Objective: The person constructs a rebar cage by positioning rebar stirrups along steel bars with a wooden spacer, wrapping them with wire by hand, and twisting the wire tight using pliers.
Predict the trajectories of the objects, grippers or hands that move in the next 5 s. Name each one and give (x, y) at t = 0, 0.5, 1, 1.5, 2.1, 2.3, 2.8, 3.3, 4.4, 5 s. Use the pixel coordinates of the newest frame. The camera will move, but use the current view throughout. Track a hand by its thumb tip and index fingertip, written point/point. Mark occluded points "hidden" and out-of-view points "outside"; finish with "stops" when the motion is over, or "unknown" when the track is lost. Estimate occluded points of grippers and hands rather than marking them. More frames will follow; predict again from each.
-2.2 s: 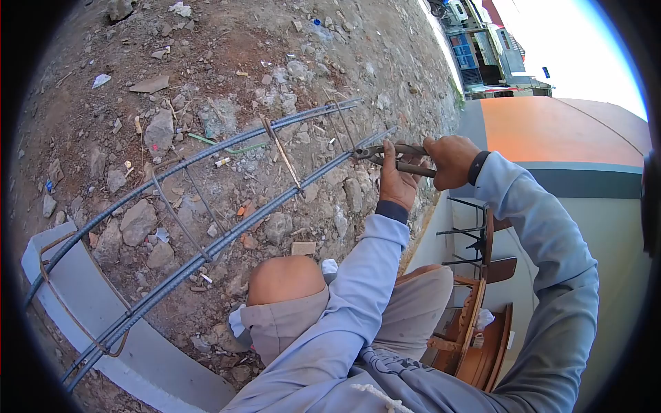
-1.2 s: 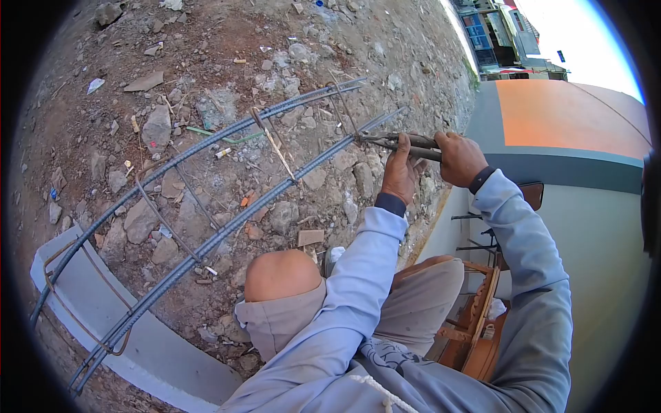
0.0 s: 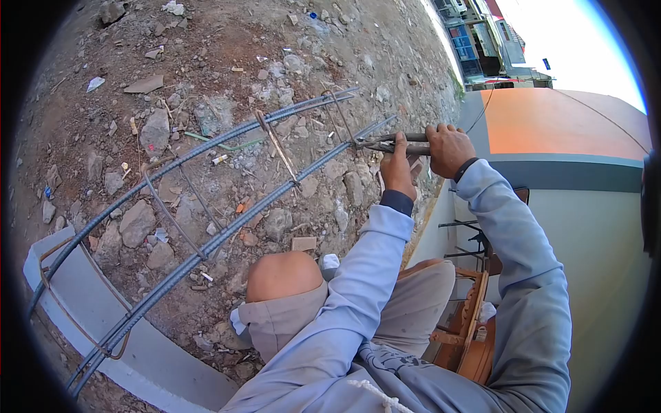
dark metal pliers: (403, 144) (397, 154) (394, 168) (413, 190) (551, 193) (552, 165) (518, 141) (508, 118) (456, 48) outside
thin tie wire: hidden hidden hidden hidden (547, 210) (546, 183) (541, 71) hidden hidden hidden
left hand: (398, 135)/(406, 142) (400, 143)/(408, 142) (405, 169)/(400, 169) (408, 186)/(400, 189) (548, 191)/(539, 199) (547, 165)/(540, 174) (542, 59)/(537, 68) (518, 43)/(510, 55) outside unknown
right hand: (437, 153)/(435, 138) (422, 176)/(435, 177) (394, 198)/(405, 178) (417, 211)/(410, 208) (557, 204)/(544, 193) (557, 172)/(546, 164) (518, 151)/(515, 150) (514, 128)/(506, 130) (465, 59)/(458, 61) outside

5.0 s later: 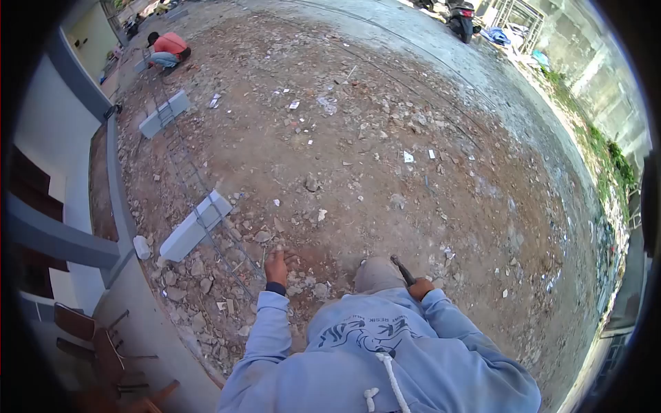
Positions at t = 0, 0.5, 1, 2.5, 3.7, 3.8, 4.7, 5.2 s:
dark metal pliers: (406, 275) (341, 211) (336, 218) (280, 262) stops
thin tie wire: hidden hidden hidden (254, 285) (266, 285) stops
left hand: (277, 247)/(286, 250) (289, 277)/(298, 280) (348, 239)/(354, 244) (256, 294)/(256, 290) (270, 290)/(269, 292) stops
right hand: (410, 288)/(413, 287) (352, 212)/(349, 198) (338, 201)/(334, 203) (239, 271)/(241, 275) (266, 276)/(261, 279) (270, 272)/(264, 276) (282, 270)/(281, 271) (270, 282)/(269, 285)

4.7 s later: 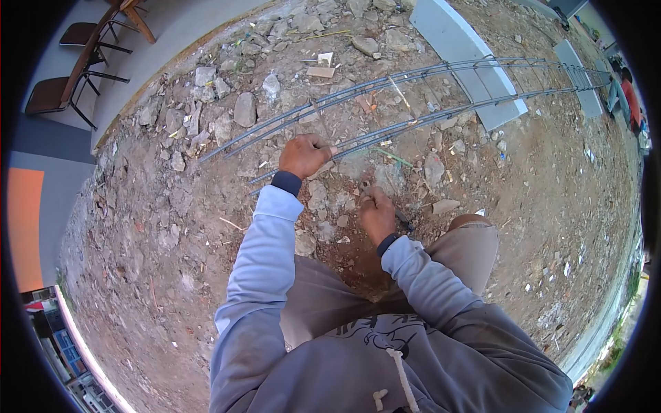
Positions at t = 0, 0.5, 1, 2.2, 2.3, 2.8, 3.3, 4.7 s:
left hand: (334, 151)/(322, 154) (333, 153)/(323, 154) (331, 151)/(320, 137) (331, 151)/(330, 135) (328, 152)/(328, 139) (325, 147)/(331, 142) (331, 135)/(330, 144) (329, 159)/(324, 152)
right hand: (366, 194)/(363, 189) (346, 159)/(340, 153) (340, 153)/(336, 141) (339, 156)/(336, 155) (336, 157)/(336, 155) (335, 153)/(336, 155) (339, 158)/(339, 157) (337, 151)/(343, 165)

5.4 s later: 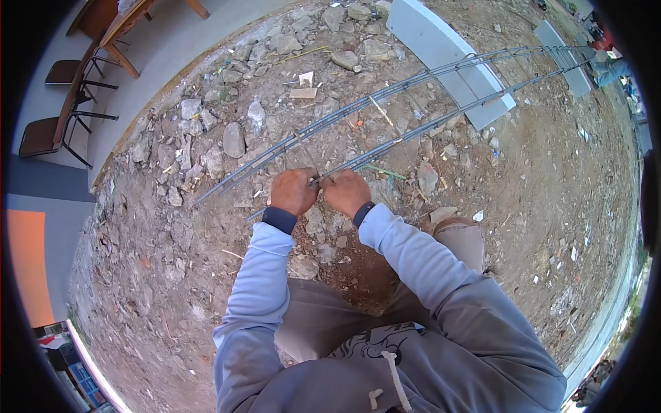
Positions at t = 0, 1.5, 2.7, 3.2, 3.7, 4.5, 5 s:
thin tie wire: (319, 181) (320, 177) (325, 185) (329, 187) (331, 187) (332, 189) (330, 193)
left hand: (318, 184)/(314, 177) (312, 165)/(310, 157) (312, 194)/(319, 173) (314, 177)/(310, 176) (321, 177)/(318, 179) (324, 177)/(318, 181) (321, 175)/(314, 176)
right hand: (324, 180)/(330, 185) (324, 179)/(330, 186) (327, 186)/(328, 191) (338, 196)/(338, 195) (347, 196)/(350, 196) (340, 200)/(341, 199) (382, 220)/(387, 214)

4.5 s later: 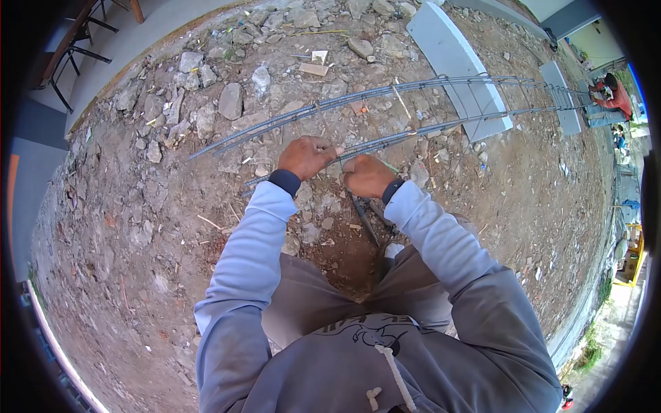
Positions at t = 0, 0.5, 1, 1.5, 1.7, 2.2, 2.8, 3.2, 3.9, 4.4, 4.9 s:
dark metal pliers: (368, 214) (361, 205) (364, 200) (363, 203) (367, 196) (393, 183) (378, 165) (377, 175) (388, 181) (381, 189) (384, 183)
thin tie wire: (342, 165) (339, 168) (336, 167) (344, 178) (341, 169) (341, 160) (342, 160) (340, 160) (342, 154) (335, 157) (342, 155)
left hand: (339, 151)/(327, 154) (336, 148)/(325, 149) (329, 162)/(337, 174) (334, 156)/(343, 163) (335, 153)/(341, 164) (334, 160)/(344, 164) (334, 163)/(345, 163) (333, 165)/(346, 166) (363, 149)/(379, 157) (352, 157)/(377, 151) (360, 154)/(375, 166)
right hand: (348, 178)/(347, 177) (370, 209)/(375, 203) (366, 212)/(371, 208) (367, 213)/(377, 203) (371, 212)/(381, 200) (403, 198)/(394, 187) (405, 184)/(380, 153) (393, 196)/(390, 180) (401, 218)/(413, 179) (394, 210)/(396, 222) (400, 210)/(409, 190)

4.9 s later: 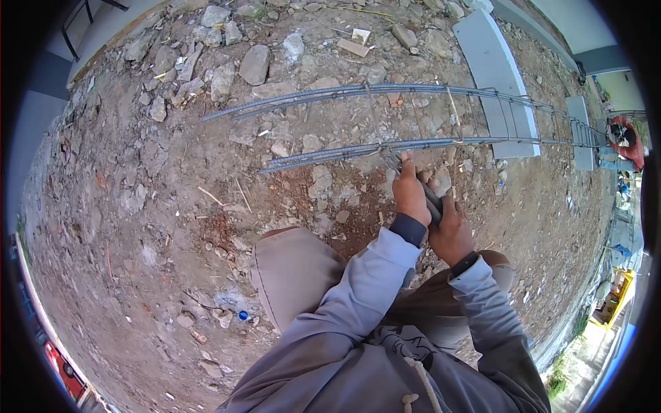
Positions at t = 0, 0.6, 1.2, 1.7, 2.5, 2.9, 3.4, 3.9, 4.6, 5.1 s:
dark metal pliers: (421, 190) (423, 200) (426, 199) (427, 193) (423, 189) (420, 172) (457, 176) (453, 189) stops
thin tie wire: (382, 150) (382, 151) (385, 148) (383, 149) (388, 158) (386, 172) hidden hidden hidden hidden
left hand: (404, 154)/(417, 171) (406, 162)/(422, 171) (416, 153)/(431, 173) (410, 159)/(425, 165) (396, 162)/(399, 165) (398, 160)/(396, 173) (476, 156)/(464, 163) (458, 151)/(457, 102) (436, 140)/(452, 90) (438, 138)/(440, 114)
right hand: (432, 222)/(445, 203) (423, 226)/(434, 208) (435, 226)/(444, 220) (435, 226)/(454, 207) (439, 205)/(432, 206) (446, 192)/(439, 186) (479, 182)/(471, 177) (486, 133)/(485, 134) (458, 141)/(459, 149) (466, 146)/(471, 151)

